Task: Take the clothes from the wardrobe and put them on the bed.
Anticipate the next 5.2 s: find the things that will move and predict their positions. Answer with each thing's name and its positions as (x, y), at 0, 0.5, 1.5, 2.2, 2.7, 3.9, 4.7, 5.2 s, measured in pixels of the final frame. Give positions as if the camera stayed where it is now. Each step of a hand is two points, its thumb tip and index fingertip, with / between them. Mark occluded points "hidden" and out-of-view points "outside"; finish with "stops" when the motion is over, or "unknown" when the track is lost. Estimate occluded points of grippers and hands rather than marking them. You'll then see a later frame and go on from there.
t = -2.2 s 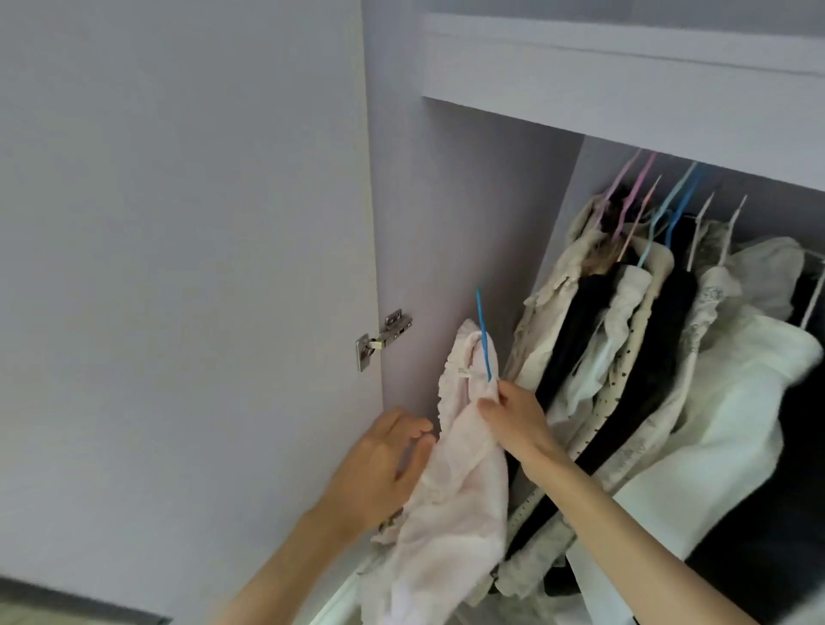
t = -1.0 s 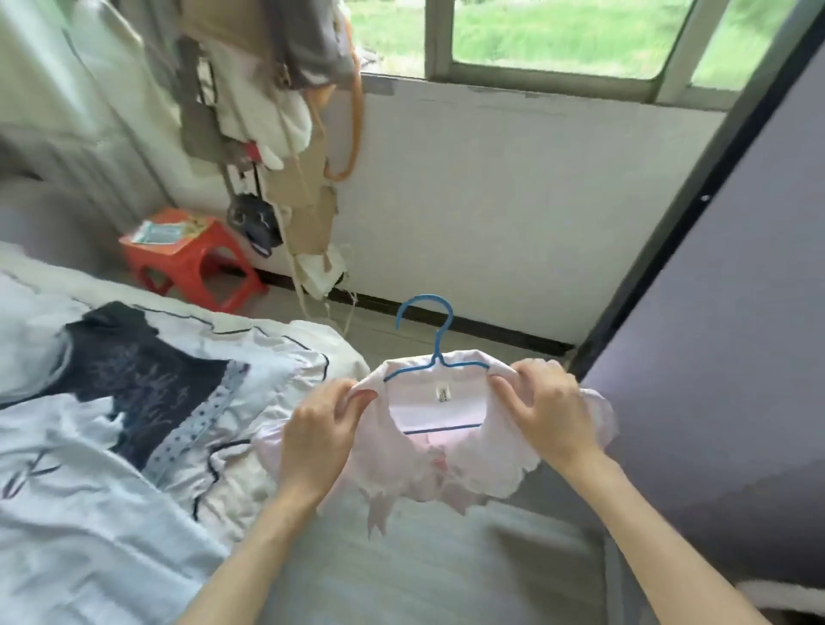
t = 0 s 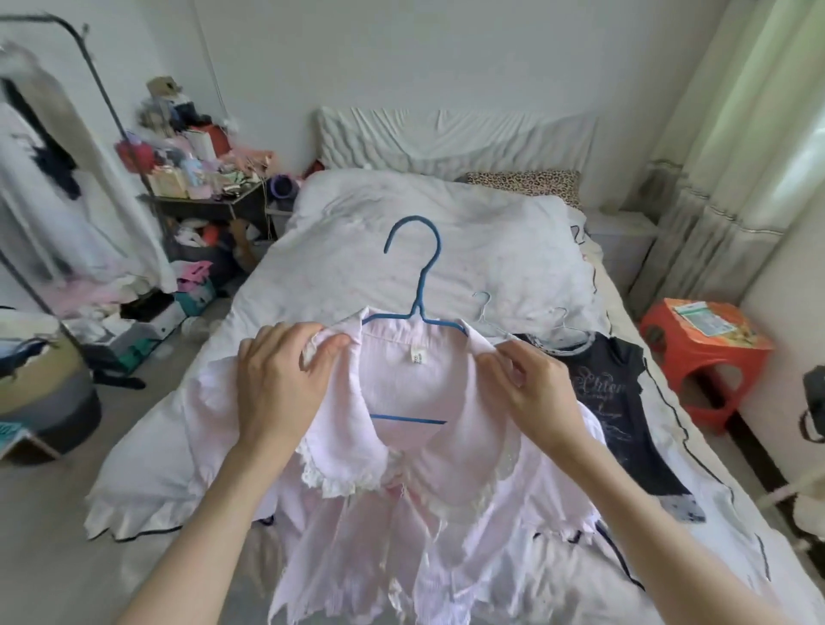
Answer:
pale pink ruffled blouse on blue hanger: (402, 509) (327, 394) (368, 408) (372, 403) (372, 403) hidden hidden hidden
left hand: (341, 337)/(322, 343) (285, 270)/(273, 278) (355, 300)/(347, 304) (346, 310)/(348, 300) (364, 327)/(370, 328) outside unknown
right hand: (488, 355)/(512, 378) (380, 280)/(387, 294) (405, 310)/(404, 315) (398, 309)/(409, 301) (411, 332)/(437, 326) unknown

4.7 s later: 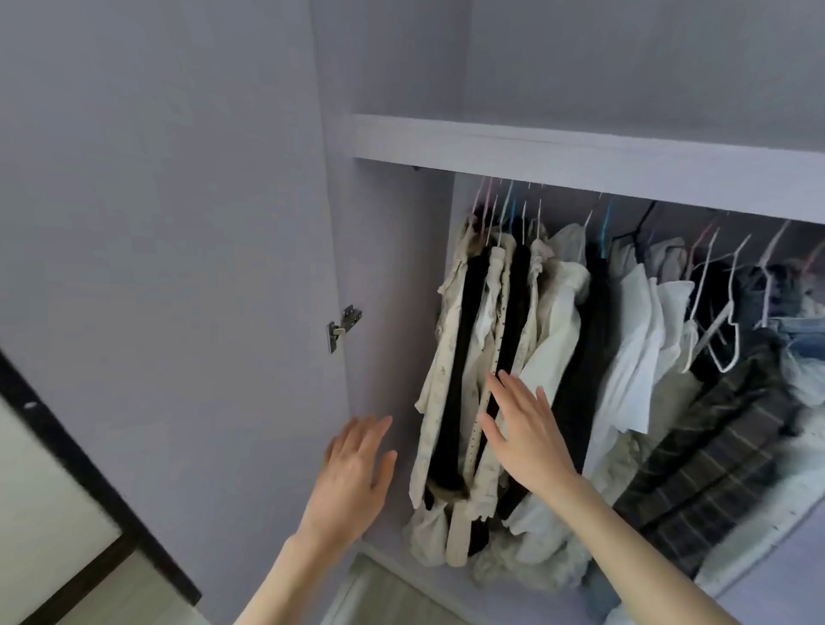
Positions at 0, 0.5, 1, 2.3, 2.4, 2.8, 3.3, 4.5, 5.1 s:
cream floral shirt on lilac hanger: (441, 367) (441, 367) (434, 349) (419, 359) (411, 371) (413, 418) (467, 509) outside hidden
left hand: (393, 451)/(387, 414) (456, 314)/(453, 298) (442, 287)/(446, 275) (416, 276)/(414, 287) (411, 291)/(410, 302) (416, 355)/(414, 373) (353, 452)/(356, 436) unknown
right hand: (481, 405)/(489, 363) (481, 278)/(475, 268) (483, 279)/(480, 276) (461, 261)/(456, 260) (435, 257)/(430, 261) (403, 314)/(402, 328) (453, 392)/(447, 397) outside unknown

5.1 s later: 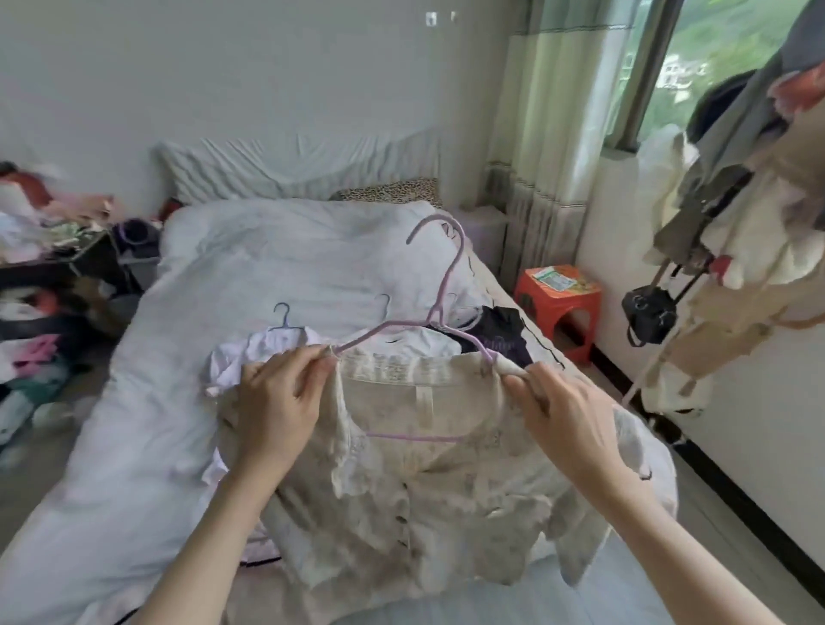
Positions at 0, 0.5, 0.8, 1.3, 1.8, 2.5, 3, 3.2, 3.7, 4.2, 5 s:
cream floral shirt on lilac hanger: (419, 503) (239, 506) (174, 486) (139, 430) (191, 413) (225, 458) (213, 445) (213, 445) (213, 445) (213, 445) hidden
left hand: (331, 354)/(325, 354) (59, 338)/(48, 349) outside (9, 289)/(7, 295) (111, 289)/(111, 296) (168, 344)/(170, 347) (169, 345)/(170, 334) (163, 346)/(172, 342) (192, 387)/(223, 372) (366, 462)/(401, 447) outside
right hand: (514, 373)/(535, 399) (270, 324)/(306, 335) (190, 299)/(230, 310) (144, 284)/(167, 294) (201, 281)/(210, 290) (242, 331)/(246, 334) (222, 326)/(236, 314) (221, 336)/(241, 328) (260, 408)/(298, 401) (433, 552)/(491, 560) unknown

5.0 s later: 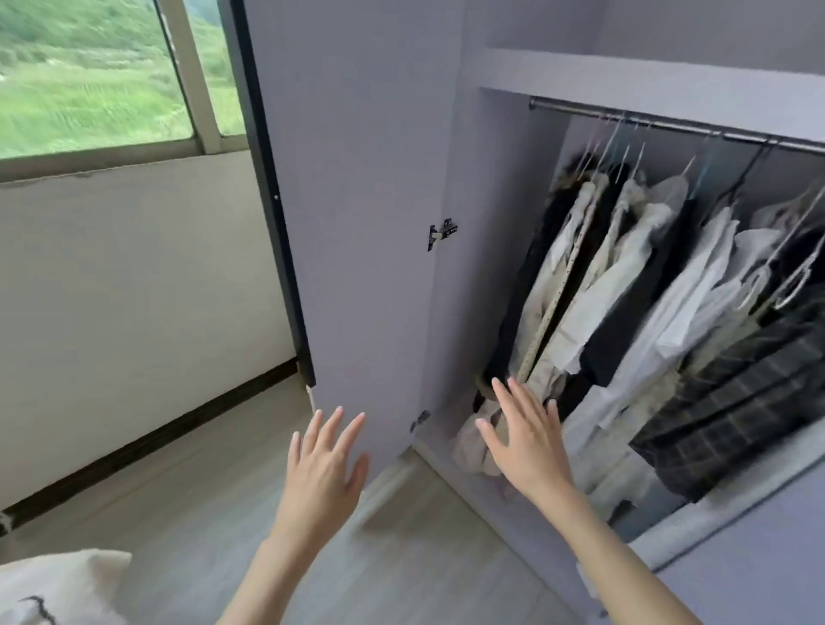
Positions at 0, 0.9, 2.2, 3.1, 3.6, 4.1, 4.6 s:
black fur-trimmed cardigan on pink hanger: (528, 283) (528, 283) (524, 267) (489, 272) (505, 347) (494, 392) (339, 450)
left hand: (363, 454)/(359, 428) (528, 249)/(529, 235) (554, 195)/(546, 203) (498, 220)/(497, 228) (480, 278)/(486, 284) (405, 346)/(402, 326) (230, 456)/(227, 455)
right hand: (479, 412)/(497, 371) (583, 218)/(581, 208) (586, 207)/(585, 207) (522, 188)/(525, 195) (515, 256)/(509, 261) (500, 319)/(492, 326) (343, 361)/(333, 367)

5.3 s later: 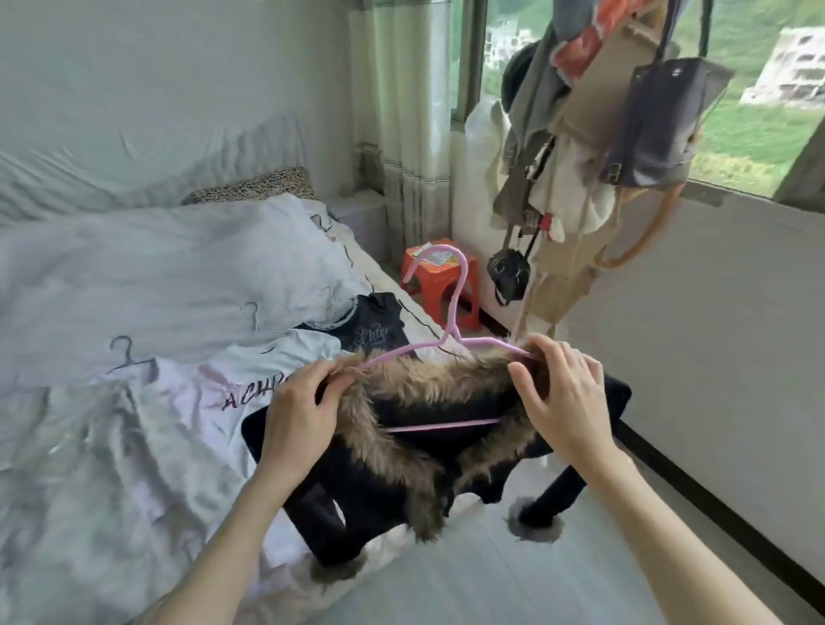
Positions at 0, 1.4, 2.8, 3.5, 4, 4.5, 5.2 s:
black fur-trimmed cardigan on pink hanger: (432, 464) (339, 315) (344, 354) stops
left hand: (355, 372)/(348, 365) (283, 289)/(280, 296) (359, 393)/(360, 385) (384, 355)/(400, 344) (614, 529)/(656, 507) unknown
right hand: (515, 361)/(529, 342) (351, 262)/(361, 266) (376, 371)/(384, 390) (437, 375)/(456, 373) outside unknown

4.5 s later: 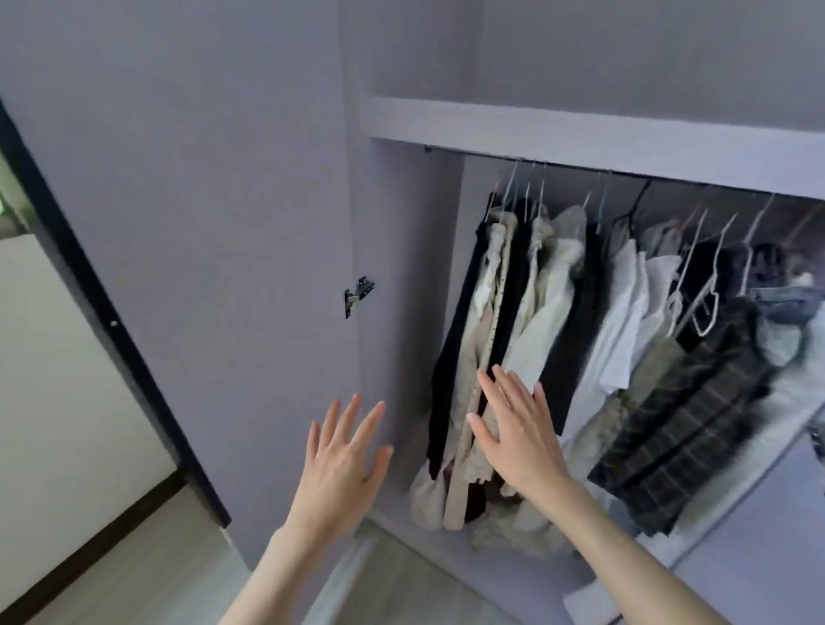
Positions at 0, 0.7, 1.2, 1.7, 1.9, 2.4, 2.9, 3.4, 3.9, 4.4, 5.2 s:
black long-sleeved top on thin pink hanger: (454, 348) (454, 348) (454, 348) (446, 311) (438, 310) (417, 340) (428, 424) (454, 453) (321, 578) outside hidden
left hand: (387, 446)/(381, 398) (440, 301)/(440, 279) (483, 258)/(478, 239) (447, 217)/(446, 226) (438, 224)/(439, 232) (411, 268)/(410, 276) (396, 315)/(401, 316) (355, 397)/(350, 377) (162, 606)/outside unknown
right hand: (475, 412)/(481, 360) (492, 276)/(496, 263) (501, 251)/(501, 246) (508, 250)/(504, 244) (504, 245)/(500, 246) (422, 230)/(416, 233) (446, 298)/(443, 303) (458, 357)/(451, 363) (291, 448)/(290, 455) outside unknown

